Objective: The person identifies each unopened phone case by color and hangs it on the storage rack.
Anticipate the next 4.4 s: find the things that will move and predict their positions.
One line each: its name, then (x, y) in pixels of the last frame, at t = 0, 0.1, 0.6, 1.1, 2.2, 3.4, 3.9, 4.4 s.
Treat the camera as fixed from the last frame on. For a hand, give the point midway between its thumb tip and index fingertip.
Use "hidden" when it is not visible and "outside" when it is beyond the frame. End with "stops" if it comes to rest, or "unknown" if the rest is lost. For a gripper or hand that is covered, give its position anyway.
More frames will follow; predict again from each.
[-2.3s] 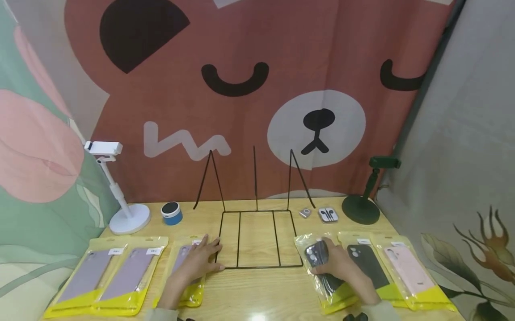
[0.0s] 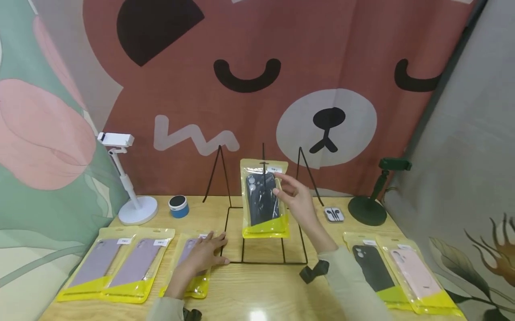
black phone case in yellow pouch: (264, 199) (261, 188) (258, 170) stops
black phone case in yellow pouch: (375, 268) (375, 268) (375, 268) (375, 268) (361, 269) (352, 271) (305, 254) (268, 231)
right hand: (276, 182) (274, 174) (293, 201) unknown

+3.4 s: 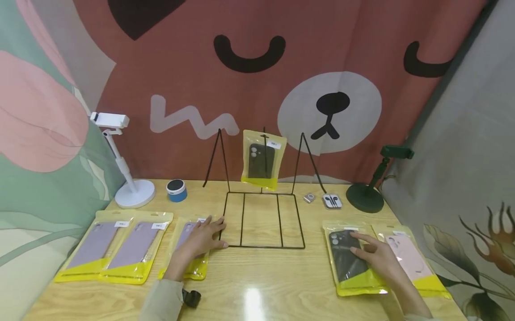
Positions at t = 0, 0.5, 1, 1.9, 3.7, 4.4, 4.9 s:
black phone case in yellow pouch: (351, 258) (308, 242) (273, 220) (267, 194) (266, 171) stops
pink phone case in yellow pouch: (410, 258) (410, 258) (410, 258) (410, 258) (404, 257) (398, 260) (366, 260)
right hand: (353, 241) (316, 233) (284, 216) (274, 186) (408, 261) (400, 255) (373, 246)

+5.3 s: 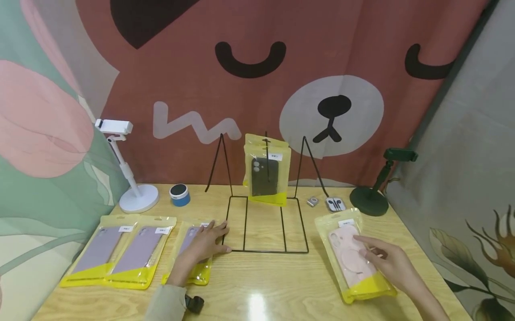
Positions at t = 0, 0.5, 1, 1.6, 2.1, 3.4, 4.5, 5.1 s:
pink phone case in yellow pouch: (354, 255) (337, 254) (335, 240) (329, 228) (316, 196) (305, 174) stops
right hand: (360, 245) (350, 250) (353, 239) (346, 222) (332, 191) (331, 216) (301, 240) (302, 242)

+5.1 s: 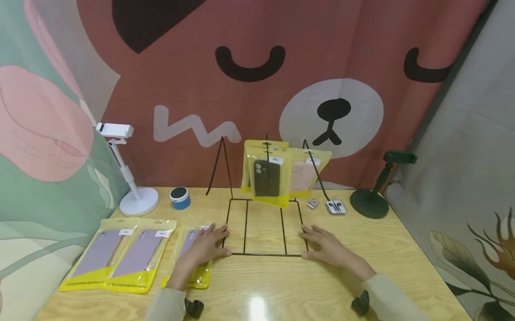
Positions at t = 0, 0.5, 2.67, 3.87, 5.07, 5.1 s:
purple phone case in yellow pouch: (99, 254) (99, 254) (104, 251) (170, 238) (221, 184) (222, 182)
left hand: (233, 243) (230, 241) (107, 247) (161, 234) (215, 181) (215, 180)

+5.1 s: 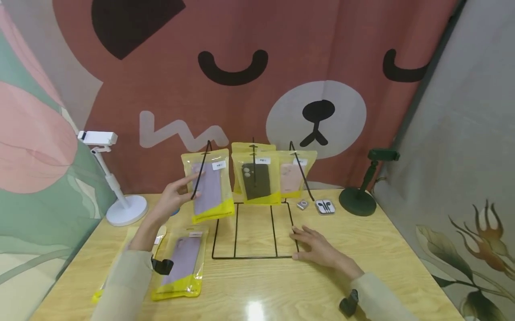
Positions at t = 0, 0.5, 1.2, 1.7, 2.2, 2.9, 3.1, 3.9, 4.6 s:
purple phone case in yellow pouch: (208, 186) (215, 173) stops
purple phone case in yellow pouch: (122, 259) (122, 259) (136, 261) (136, 259) (141, 259) (163, 265) (166, 267) (198, 248) (202, 240)
left hand: (202, 185) (168, 225) (141, 249) (132, 242) (131, 241) (144, 258) (146, 262) (177, 241) (181, 227)

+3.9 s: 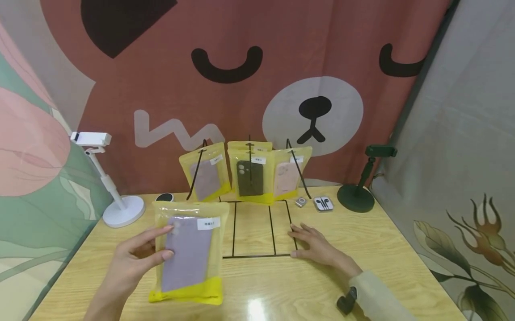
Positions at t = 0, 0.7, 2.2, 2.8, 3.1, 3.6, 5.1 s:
purple phone case in yellow pouch: (188, 253) (195, 243) (197, 217) (207, 185) stops
left hand: (173, 242) (178, 228) (184, 205) (184, 213) (175, 242) (187, 247) (175, 243)

